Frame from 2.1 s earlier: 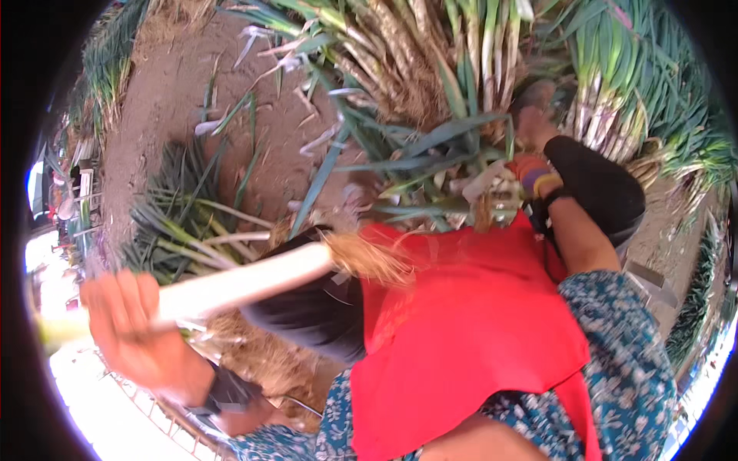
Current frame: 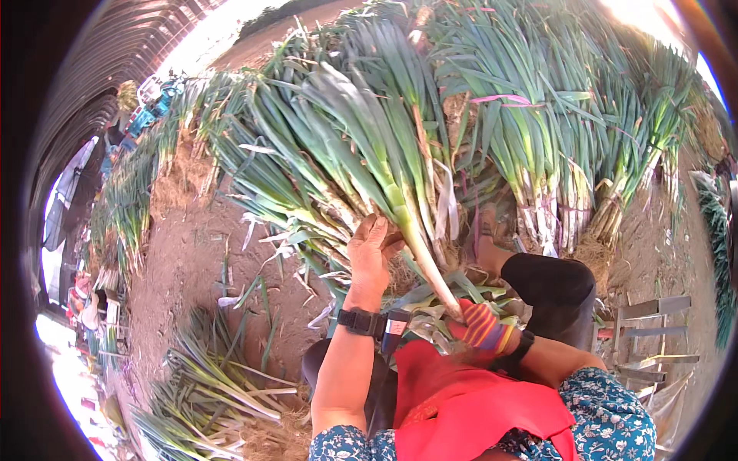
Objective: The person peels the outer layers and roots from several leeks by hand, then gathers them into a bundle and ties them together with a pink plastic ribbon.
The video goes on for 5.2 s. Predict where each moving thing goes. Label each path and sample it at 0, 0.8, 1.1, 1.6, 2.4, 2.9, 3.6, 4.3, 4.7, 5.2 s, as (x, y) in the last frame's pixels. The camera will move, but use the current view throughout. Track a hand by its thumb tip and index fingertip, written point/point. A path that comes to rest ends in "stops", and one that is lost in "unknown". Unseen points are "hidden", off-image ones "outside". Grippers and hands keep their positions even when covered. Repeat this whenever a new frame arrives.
thick leek with green leaves: (398, 202) (310, 245) (311, 253) (292, 296) (257, 331) (273, 335) (297, 332) (263, 339) (271, 325) (254, 305)
left hand: (381, 219)/(386, 217) (308, 266)/(309, 261) (330, 279)/(332, 283) (325, 305)/(323, 297) (323, 372)/(326, 351) (276, 353)/(322, 337) (271, 330)/(307, 320) (207, 331)/(243, 315) (225, 316)/(244, 311) (303, 304)/(301, 301)
right hand: (449, 326)/(451, 314) (410, 322)/(412, 309) (425, 301)/(428, 289) (425, 298)/(425, 285) (250, 299)/(240, 276) (446, 271)/(452, 267) (333, 355)/(333, 337) (470, 325)/(474, 316) (419, 316)/(414, 289) (377, 316)/(369, 303)

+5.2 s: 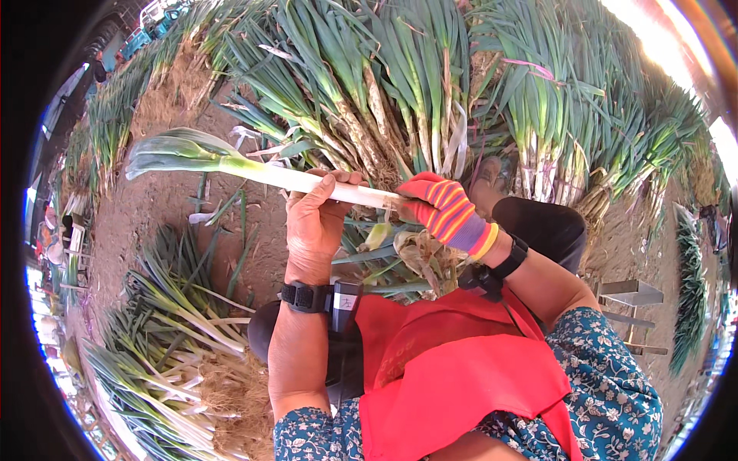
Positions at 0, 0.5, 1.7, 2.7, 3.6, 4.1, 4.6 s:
thick leek with green leaves: (265, 174) (261, 156) (259, 153) (231, 185) (246, 198) (232, 204) (140, 243)
left hand: (328, 178)/(326, 174) (321, 163)/(318, 161) (324, 157)/(318, 156) (302, 167)/(294, 165) (334, 200)/(326, 198) (309, 213)/(301, 206) (198, 254)/(197, 245)
right hand: (405, 209)/(401, 193) (400, 210)/(408, 203) (390, 228)/(395, 222) (430, 168)/(435, 162) (439, 232)/(436, 221) (415, 238)/(402, 208) (434, 255)/(437, 253)

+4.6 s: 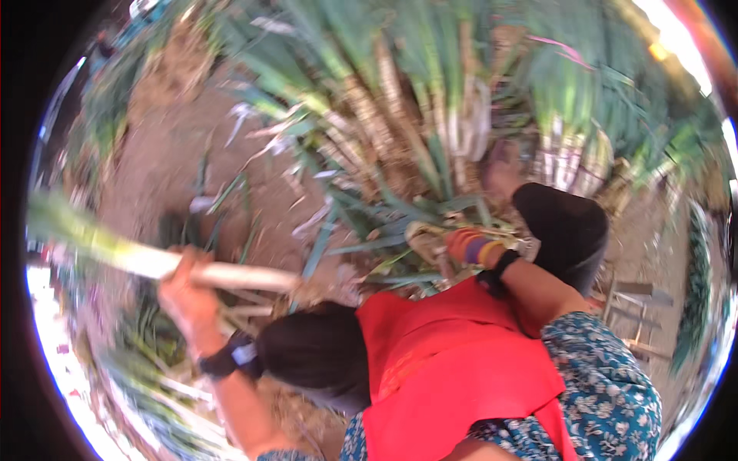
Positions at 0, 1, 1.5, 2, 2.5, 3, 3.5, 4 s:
thick leek with green leaves: (133, 257) (187, 280) (205, 286) stops
long leek with green leaves: hidden (441, 97) (390, 131) (386, 162) (343, 156) (316, 155) (328, 168) (316, 173)
left hand: (194, 266)/(191, 257) (446, 141)/(445, 140) (380, 104)/(390, 108) (381, 140)/(385, 130) (327, 132)/(319, 122) (307, 139)/(302, 126) (299, 151)/(325, 137) (285, 141)/(287, 130)
right hand: (448, 244)/(452, 242) (454, 180)/(455, 174) (459, 233)/(467, 207) (405, 173)/(410, 155) (462, 288)/(456, 274) (438, 201)/(444, 179) (450, 212)/(452, 212) (454, 248)/(436, 228)

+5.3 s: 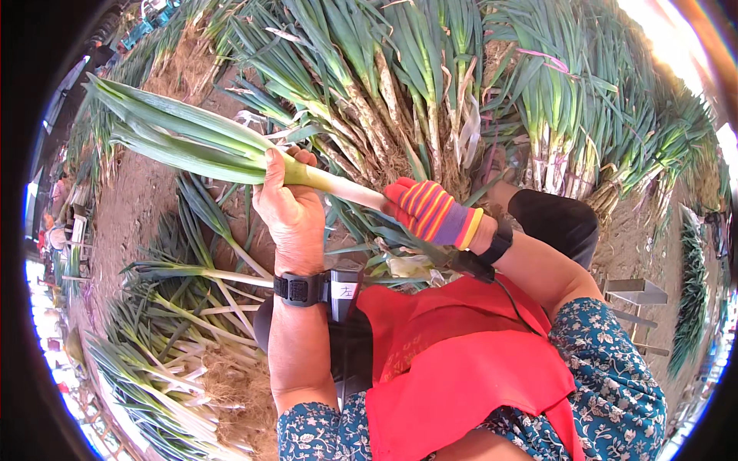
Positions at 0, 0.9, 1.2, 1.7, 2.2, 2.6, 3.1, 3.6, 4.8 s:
long leek with green leaves: (294, 173) (282, 171) (267, 184) (288, 155) (272, 165) (270, 167) (275, 168) (231, 192) (231, 202)
left hand: (270, 154)/(270, 147) (247, 158)/(259, 143) (232, 168)/(247, 157) (332, 168)/(325, 162) (293, 166)/(292, 165) (288, 165)/(285, 163) (296, 163)/(290, 163) (247, 172)/(241, 177) (242, 182)/(243, 185)
right hand: (386, 214)/(388, 207) (477, 258)/(478, 252) (425, 243)/(415, 236) (401, 249)/(403, 239) (378, 255)/(378, 244) (377, 237)/(379, 228) (388, 255)/(391, 245) (456, 271)/(456, 265) (389, 246)/(390, 241)

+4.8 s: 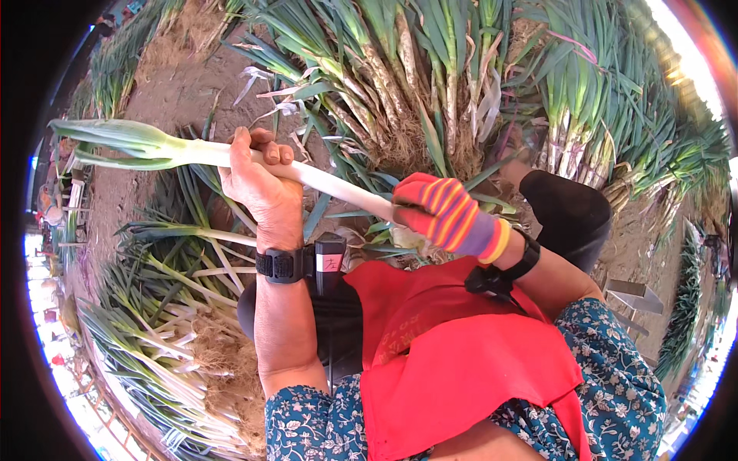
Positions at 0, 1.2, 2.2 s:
long leek with green leaves: (231, 156) (167, 216) hidden
unpeeled leek: hidden (468, 76) (486, 70)
left hand: (244, 132)/(245, 135) (153, 209)/(150, 214) (479, 71)/(464, 62)
right hand: (402, 214)/(404, 208) (463, 137)/(471, 131) (491, 155)/(496, 145)

